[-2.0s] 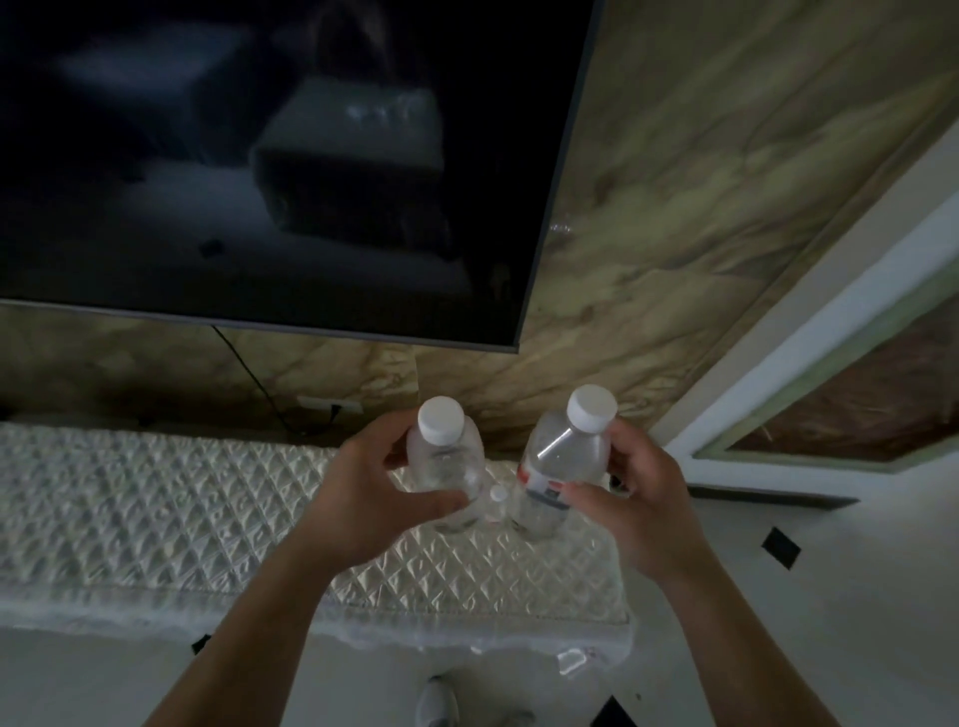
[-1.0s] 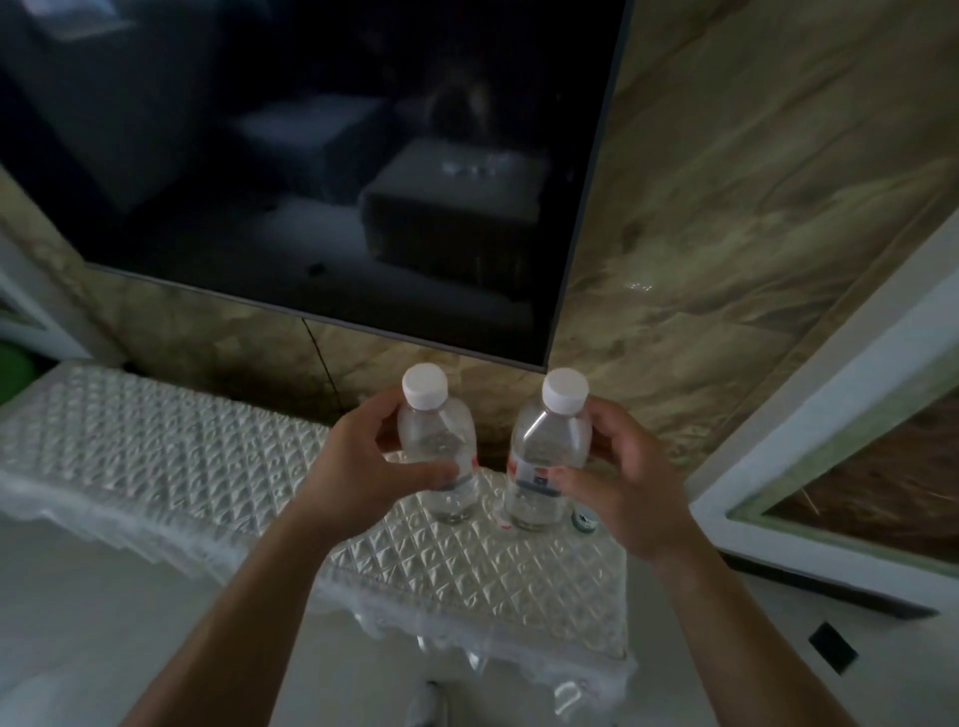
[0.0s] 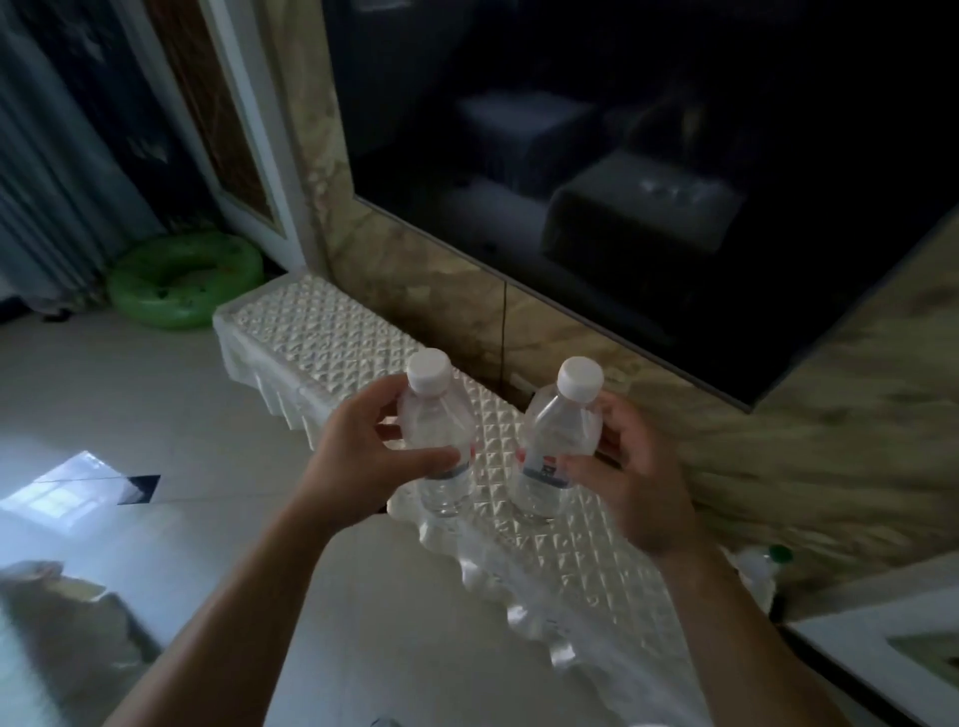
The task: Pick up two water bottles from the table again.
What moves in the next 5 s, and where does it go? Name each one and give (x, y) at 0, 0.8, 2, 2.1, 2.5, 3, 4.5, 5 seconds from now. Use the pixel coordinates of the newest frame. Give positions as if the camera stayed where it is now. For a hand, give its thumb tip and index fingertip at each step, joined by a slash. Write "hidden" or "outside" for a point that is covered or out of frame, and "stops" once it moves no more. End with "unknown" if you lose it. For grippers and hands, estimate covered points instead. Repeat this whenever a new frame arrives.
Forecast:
clear water bottle with white cap: (437, 432) (217, 332) outside outside outside outside outside outside
clear water bottle with white cap: (556, 439) (322, 326) (83, 201) (49, 196) outside outside outside outside
left hand: (461, 461)/(436, 391) (232, 345)/(217, 298) outside outside outside outside outside outside
right hand: (558, 458)/(566, 396) (323, 340)/(327, 295) (78, 210)/(91, 182) (40, 205)/(60, 177) outside outside outside outside

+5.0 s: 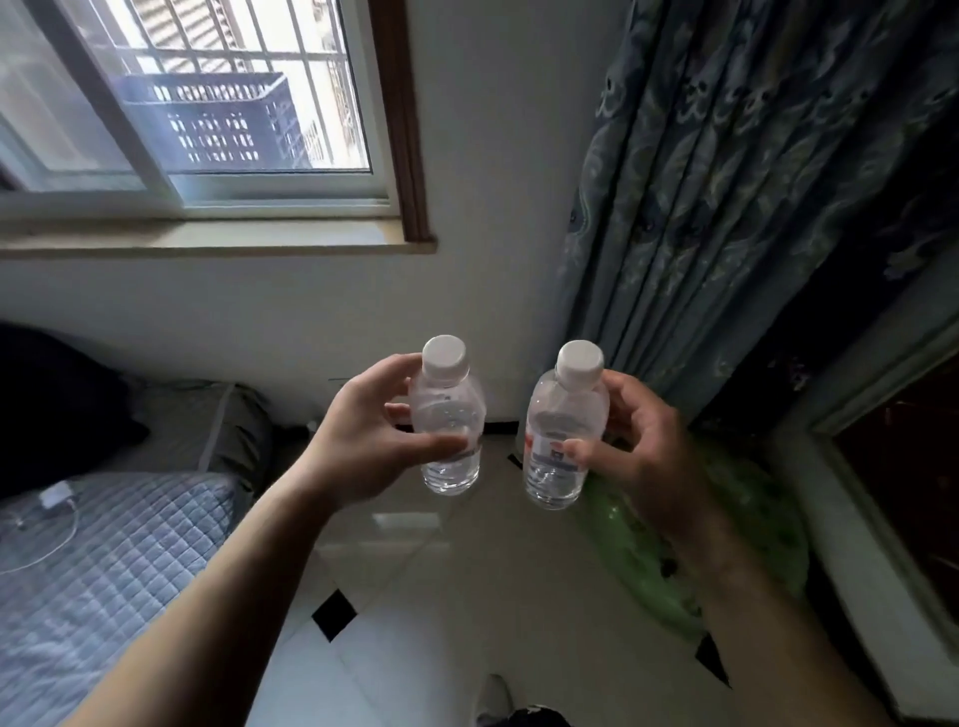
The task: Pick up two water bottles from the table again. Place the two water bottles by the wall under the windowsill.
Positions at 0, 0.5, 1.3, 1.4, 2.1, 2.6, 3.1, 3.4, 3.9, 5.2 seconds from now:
clear water bottle with white cap: (447, 415) (332, 295) (208, 187) (217, 186) (248, 198) (306, 301) (341, 373) (354, 397) (370, 421) (371, 425)
clear water bottle with white cap: (565, 426) (445, 319) (291, 219) (289, 211) (300, 206) (343, 307) (373, 379) (377, 399) (387, 420) (394, 429)
left hand: (469, 444)/(453, 370) (373, 340)/(364, 287) (256, 243)/(265, 212) (262, 241)/(269, 211) (277, 249)/(274, 222) (324, 334)/(324, 315) (355, 393)/(355, 375) (366, 415)/(365, 399) (377, 435)/(377, 421) (379, 440)/(378, 424)
right hand: (565, 449)/(569, 384) (459, 349)/(472, 303) (311, 250)/(335, 225) (309, 240)/(332, 218) (312, 235)/(324, 219) (351, 324)/(361, 310) (377, 392)/(385, 375) (381, 412)/(385, 394) (391, 433)/(393, 417) (397, 443)/(400, 424)

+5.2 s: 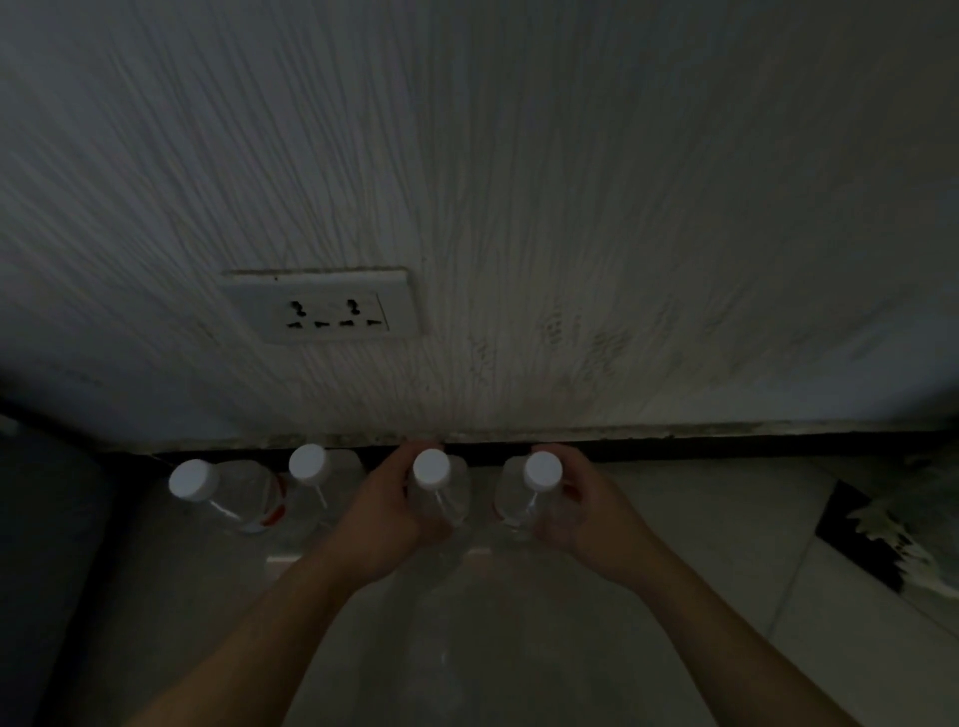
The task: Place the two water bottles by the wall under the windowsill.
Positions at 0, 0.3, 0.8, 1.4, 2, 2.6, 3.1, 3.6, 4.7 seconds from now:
clear water bottle with white cap: (439, 492) (440, 492) (423, 455) (423, 455) (423, 455) (423, 455) (423, 455) (423, 455) hidden
clear water bottle with white cap: (527, 492) (528, 491) (553, 471) (553, 471) (553, 471) (553, 471) (553, 471) (553, 471) hidden
left hand: (458, 520)/(449, 453) (459, 516)/(450, 443) (486, 492)/(468, 422) unknown
right hand: (522, 528)/(532, 458) (525, 531)/(531, 446) (534, 520)/(563, 400) unknown

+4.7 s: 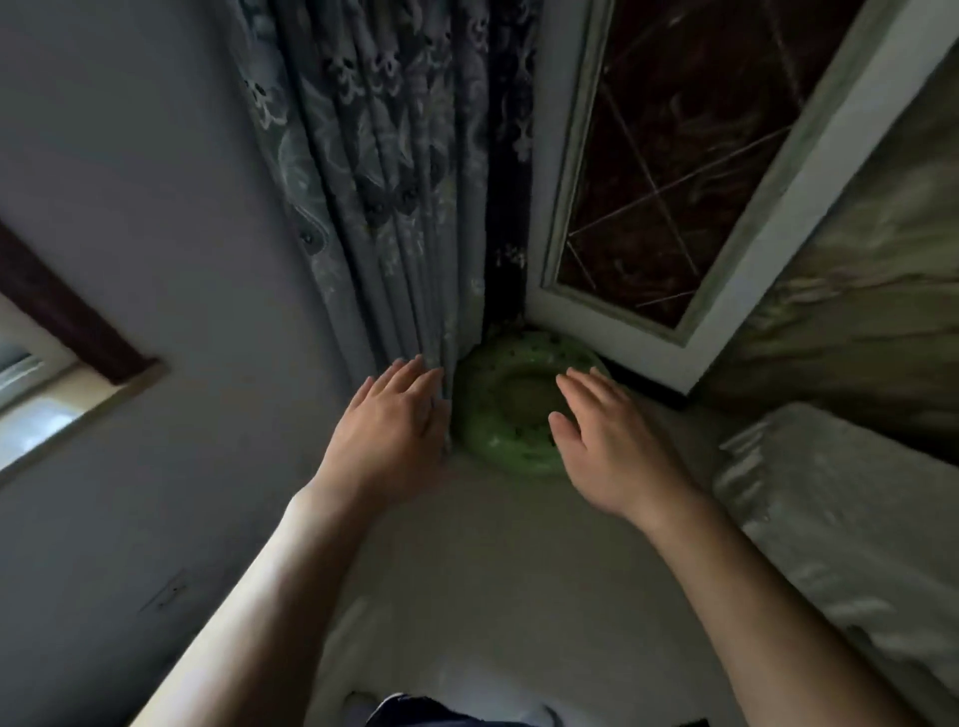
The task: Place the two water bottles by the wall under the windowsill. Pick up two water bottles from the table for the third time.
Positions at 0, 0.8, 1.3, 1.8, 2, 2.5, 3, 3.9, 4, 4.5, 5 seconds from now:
left hand: (446, 401)/(442, 387) (712, 339)/(705, 319) (853, 324)/(843, 308) outside outside outside outside outside outside outside outside
right hand: (553, 407)/(559, 366) (819, 376)/(824, 358) (953, 383)/(957, 371) outside outside outside outside unknown

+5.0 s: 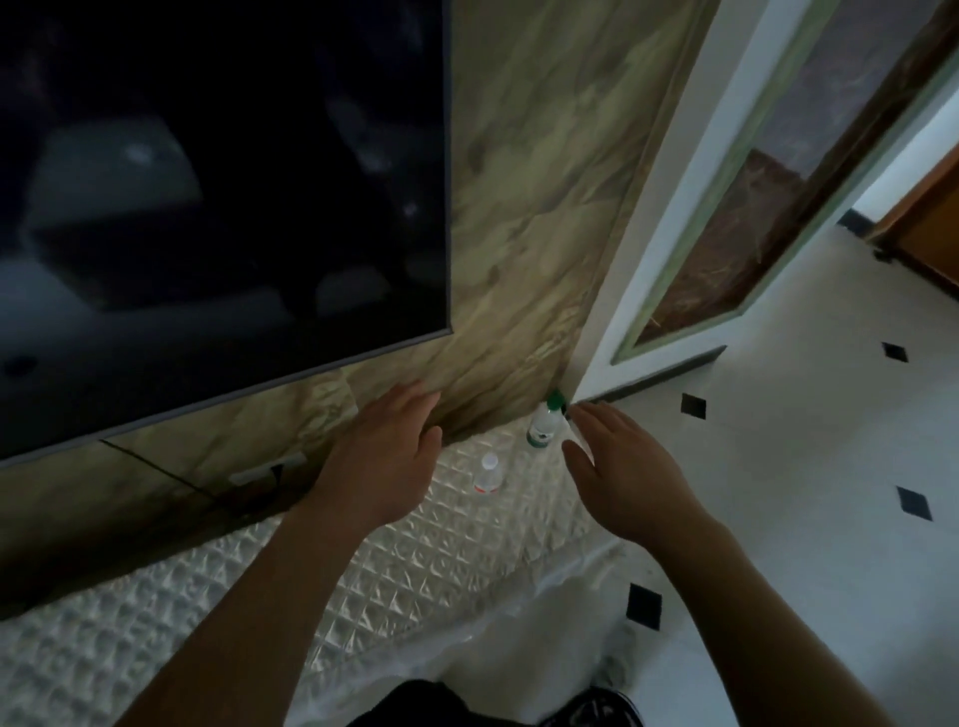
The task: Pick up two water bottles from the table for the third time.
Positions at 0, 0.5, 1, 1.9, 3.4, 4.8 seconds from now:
wider clear bottle with white cap and red label: (487, 475) (487, 475) (487, 475) (487, 475) (489, 414) (546, 469)
water bottle with green cap: (545, 421) (545, 421) (545, 421) (545, 421) (573, 377) (614, 368)
left hand: (436, 419)/(436, 382) (531, 395)/(508, 369) (558, 411)/(526, 381) (511, 482)/(480, 450) (517, 428)/(482, 387) (592, 467)/(532, 443)
right hand: (564, 438)/(567, 403) (632, 375)/(616, 358) (619, 390)/(602, 353) (550, 431)/(552, 402) (572, 388)/(573, 358) (636, 388)/(617, 345)

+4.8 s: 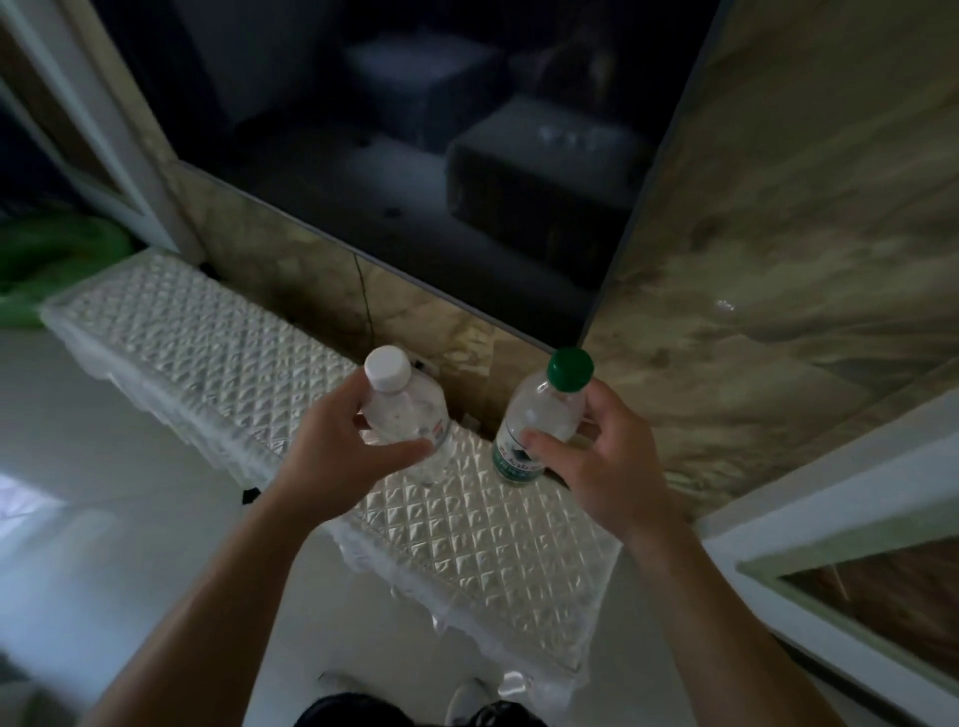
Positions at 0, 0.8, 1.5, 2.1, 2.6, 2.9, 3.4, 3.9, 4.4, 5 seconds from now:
wider clear bottle with white cap and red label: (408, 415) outside outside outside outside outside outside outside outside outside
water bottle with green cap: (539, 418) (60, 435) outside outside outside outside outside outside outside outside
left hand: (433, 448)/(406, 380) outside outside outside outside outside outside outside outside outside
right hand: (522, 436)/(541, 391) (35, 460)/(75, 398) outside outside outside outside outside outside outside outside

